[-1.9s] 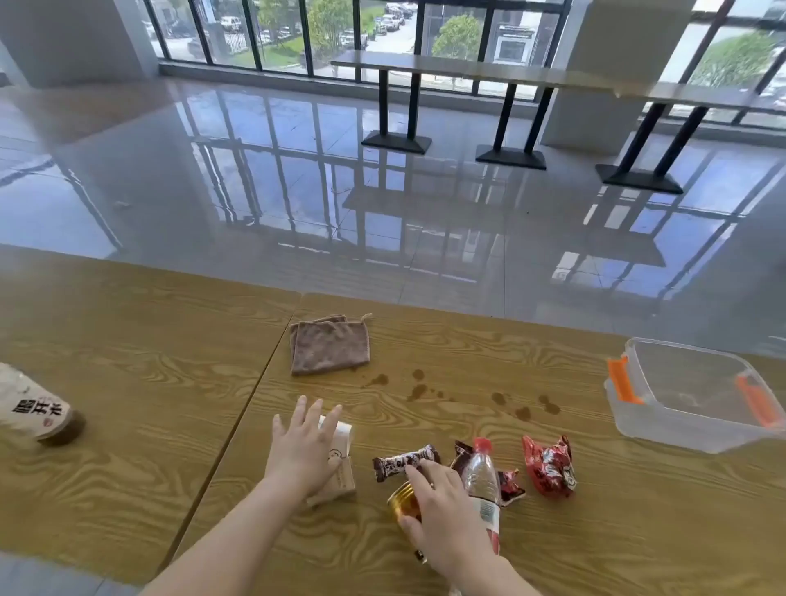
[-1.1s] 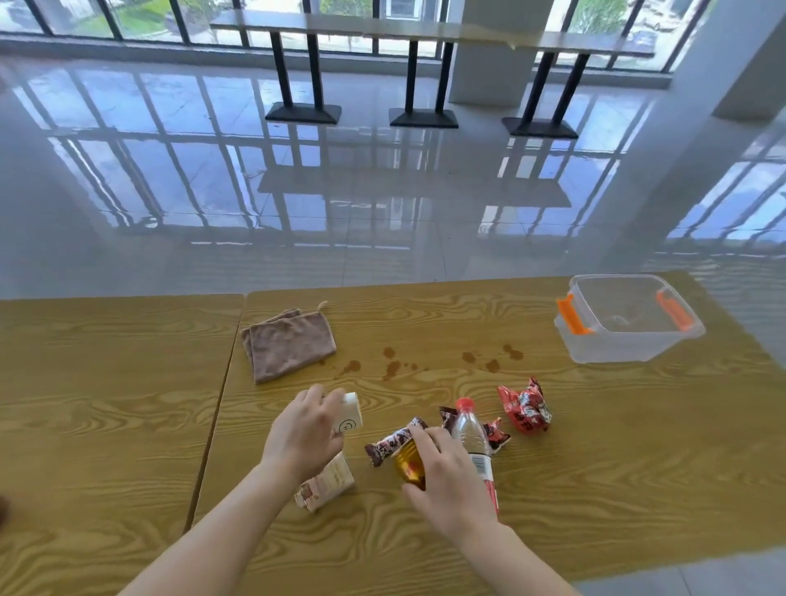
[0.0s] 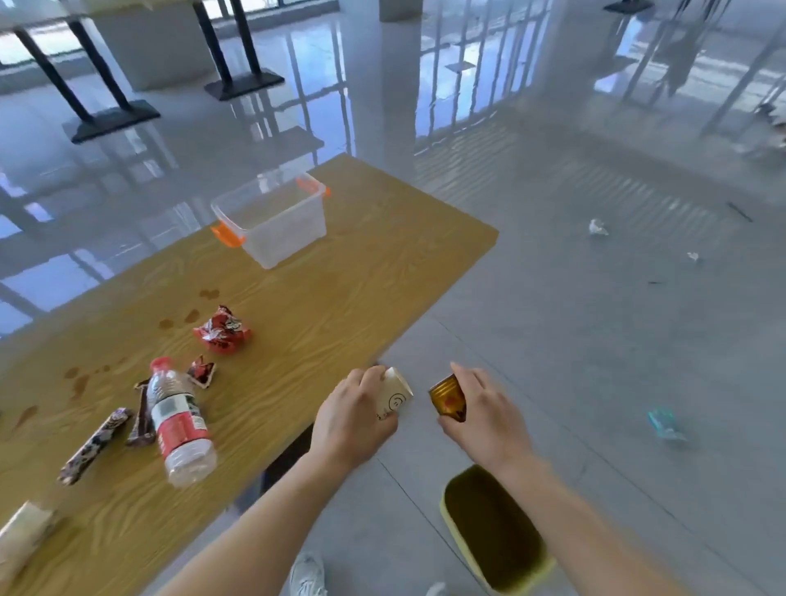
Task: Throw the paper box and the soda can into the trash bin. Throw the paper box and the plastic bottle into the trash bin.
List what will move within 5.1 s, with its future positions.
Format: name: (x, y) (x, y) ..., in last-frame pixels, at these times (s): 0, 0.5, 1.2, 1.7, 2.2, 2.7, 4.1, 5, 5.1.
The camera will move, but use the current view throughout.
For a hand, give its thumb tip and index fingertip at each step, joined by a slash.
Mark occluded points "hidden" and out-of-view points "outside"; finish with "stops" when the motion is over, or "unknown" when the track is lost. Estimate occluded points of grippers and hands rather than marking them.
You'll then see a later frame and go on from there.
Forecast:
white paper cup: (392, 392) (473, 476) (472, 528) (472, 493) stops
gold soda can: (450, 398) (520, 495) (497, 543) (475, 520) stops
beige paper box: (21, 537) (21, 537) (21, 537) (21, 537) (21, 537) (21, 537) (22, 515) (265, 382) (308, 378)
plastic bottle with red cap: (179, 421) (179, 421) (179, 421) (179, 421) (179, 421) (179, 421) (169, 412) (330, 368) (373, 370)
left hand: (395, 410)/(386, 368) (488, 483)/(483, 451) (481, 525)/(486, 499) (481, 496)/(487, 473) (468, 447)/(468, 411) (363, 416)/(352, 368) (13, 544)/(16, 507) (261, 408)/(259, 363) (303, 401)/(302, 358)
right hand: (437, 417)/(454, 363) (512, 496)/(532, 470) (497, 540)/(514, 519) (509, 515)/(522, 498) (498, 456)/(505, 433) (412, 401)/(420, 360) (167, 439)/(173, 373) (332, 399)/(350, 334) (369, 399)/(394, 340)

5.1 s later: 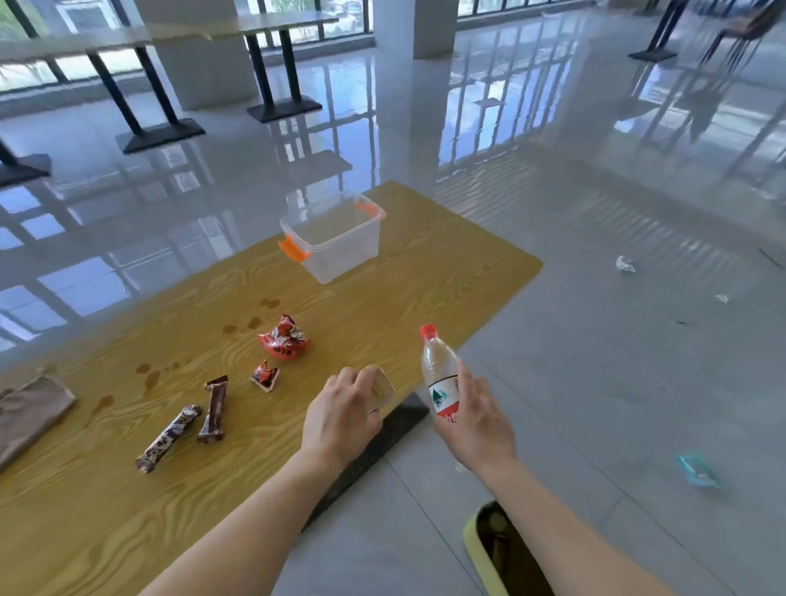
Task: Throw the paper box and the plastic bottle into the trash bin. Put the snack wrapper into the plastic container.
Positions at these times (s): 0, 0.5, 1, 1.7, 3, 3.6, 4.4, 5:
beige paper box: (381, 390) (550, 432) (534, 508) (516, 537) hidden hidden hidden hidden
plastic bottle with red cap: (443, 387) (591, 445) (563, 540) (532, 551) (572, 545) hidden hidden hidden
left hand: (377, 412)/(376, 370) (535, 448)/(535, 409) (519, 515)/(528, 497) (504, 544)/(517, 529) (523, 448)/(524, 409) (445, 398)/(432, 352) (238, 392)/(215, 354) (201, 411)/(185, 384)
right hand: (435, 415)/(462, 360) (576, 467)/(613, 421) (561, 556)/(584, 526) (526, 556)/(545, 544) (558, 445)/(573, 413) (488, 389)/(495, 345) (309, 349)/(310, 309) (271, 341)/(266, 317)

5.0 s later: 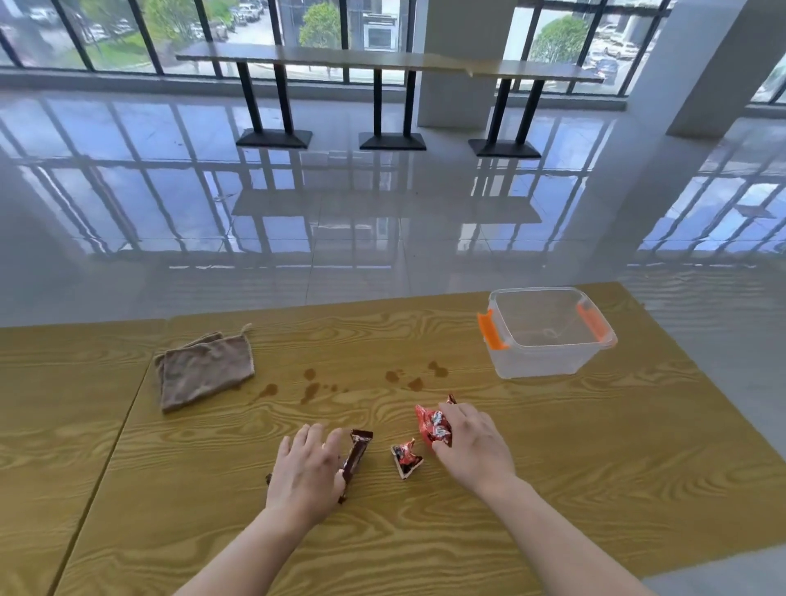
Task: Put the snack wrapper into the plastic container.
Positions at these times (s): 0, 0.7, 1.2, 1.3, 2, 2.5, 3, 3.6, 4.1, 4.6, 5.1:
brown and white patterned snack bar wrapper: (270, 478) (270, 478) (270, 478) (270, 478) (270, 478) (270, 478) (270, 478) (270, 478) (270, 478) (331, 455) (328, 417)
large red snack wrapper: (434, 423) (434, 423) (434, 423) (434, 423) (434, 423) (434, 423) (434, 423) (434, 423) (434, 423) (432, 427) (393, 394)
clear plastic container with orange latches: (545, 332) (551, 326) (492, 309) (459, 310) (184, 452) (162, 501) (169, 493) (159, 504) stops
left hand: (341, 468)/(340, 427) (458, 398)/(449, 365) (466, 327)/(436, 329) (434, 329)/(399, 333) (126, 511)/(71, 513) (95, 565)/(45, 568) (128, 551)/(68, 513) (337, 473)/(324, 429) (313, 476)/(328, 442) (306, 478)/(325, 451) (302, 443)/(320, 401)
right hand: (438, 438)/(441, 402) (537, 357)/(531, 333) (491, 352)/(481, 352) (462, 354)/(450, 353) (247, 396)/(231, 358) (255, 431)/(212, 395) (238, 441)/(237, 399) (391, 404)/(388, 378) (422, 438)/(421, 392) (437, 446)/(429, 411) (399, 412)/(390, 374)

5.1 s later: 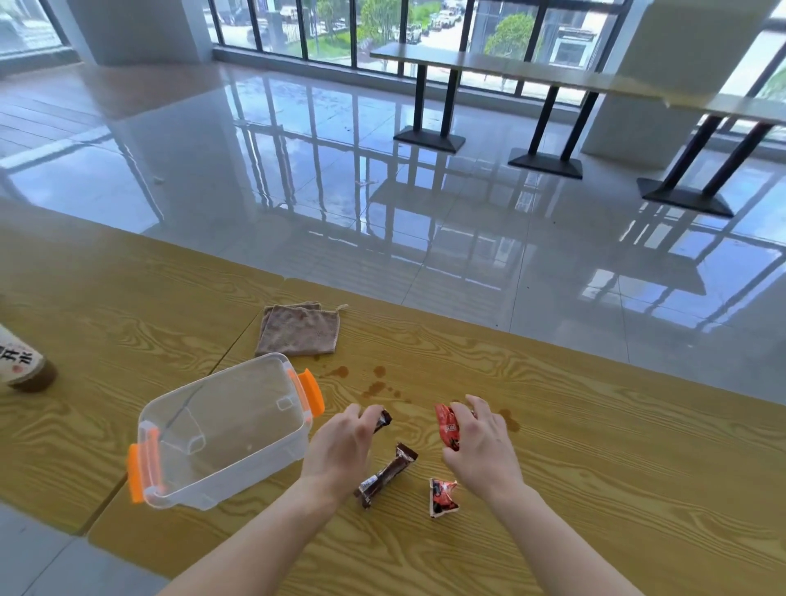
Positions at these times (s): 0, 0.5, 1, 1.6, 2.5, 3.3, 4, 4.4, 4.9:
brown and white patterned snack bar wrapper: (379, 420) (261, 381) (227, 409) (225, 426) (222, 452) stops
dark brown snack bar wrapper: (386, 476) (386, 476) (386, 476) (386, 476) (399, 461) (396, 454) (343, 384) (236, 379) (206, 408)
large red snack wrapper: (450, 425) (333, 377) (248, 399) (261, 432) stops
small red snack packet: (443, 498) (443, 498) hidden hidden (436, 495) (436, 492) (385, 412) (305, 395) (262, 409)
left hand: (348, 434)/(377, 402) (249, 406)/(256, 374) (191, 429)/(215, 406) (240, 422)/(245, 381) (386, 465)/(385, 437) (378, 463)/(384, 455) (324, 409)/(330, 399) (226, 400)/(236, 381) (197, 427)/(199, 425)
right hand: (449, 446)/(454, 404) (326, 401)/(325, 354) (247, 420)/(237, 388) (283, 395)/(279, 367) (422, 485)/(431, 447) (441, 494)/(437, 484) (385, 416)/(383, 402) (299, 405)/(296, 386) (263, 420)/(251, 402)

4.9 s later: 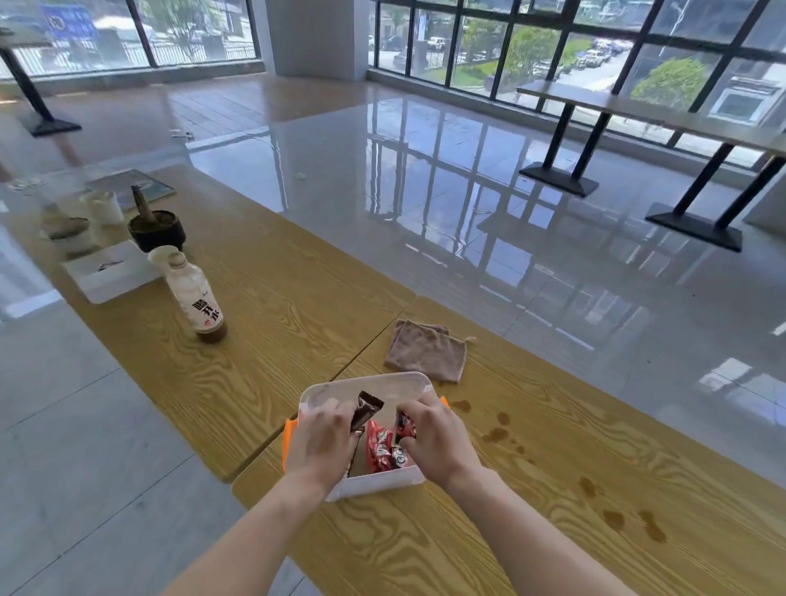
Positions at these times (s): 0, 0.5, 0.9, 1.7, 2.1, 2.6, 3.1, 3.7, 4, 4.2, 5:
brown and white patterned snack bar wrapper: (354, 452) (354, 452) (354, 452) (394, 443) (487, 449) (632, 516) outside outside outside outside hidden
dark brown snack bar wrapper: (365, 410) (351, 425) (351, 425) (397, 414) (498, 422) (659, 497) outside outside outside outside outside
large red snack wrapper: (386, 449) (386, 449) (386, 449) (431, 437) (527, 459) (682, 548) outside outside outside outside outside
small red snack packet: (405, 425) (415, 458) (415, 458) (461, 457) (559, 491) outside outside outside outside outside hidden
clear plastic container with orange latches: (367, 435) (367, 435) (371, 435) (419, 422) (519, 439) (681, 526) outside outside outside outside outside
left hand: (350, 424)/(352, 423) (329, 436)/(334, 404) (318, 435)/(315, 396) (356, 403)/(356, 383) (459, 399)/(462, 388) (608, 445)/(620, 440) outside outside outside outside outside
right hand: (409, 439)/(400, 416) (427, 421)/(418, 395) (427, 425)/(425, 387) (498, 411)/(492, 406) (608, 437)/(606, 464) outside outside outside outside outside outside

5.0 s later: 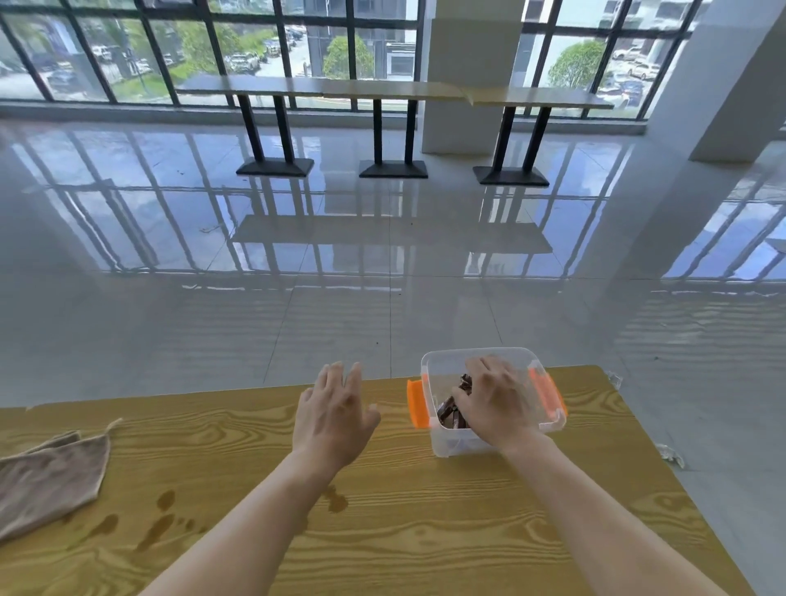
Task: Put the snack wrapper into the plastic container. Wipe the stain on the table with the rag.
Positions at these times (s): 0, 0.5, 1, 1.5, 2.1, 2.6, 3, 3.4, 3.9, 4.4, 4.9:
brown rag: (49, 482) (49, 482) (49, 482) (63, 479) (88, 543) outside outside (380, 532) (387, 501) (369, 508) (349, 531)
left hand: (374, 401)/(354, 360) (154, 505)/(123, 455) outside outside outside outside outside/(92, 577) stops
right hand: (458, 387)/(467, 373) (270, 449)/(288, 405) (110, 516)/(135, 462) outside/(9, 466) outside/(1, 573) outside outside (312, 536)/(343, 492) (321, 504)/(350, 465) (301, 517)/(331, 473) (273, 548)/(306, 494)

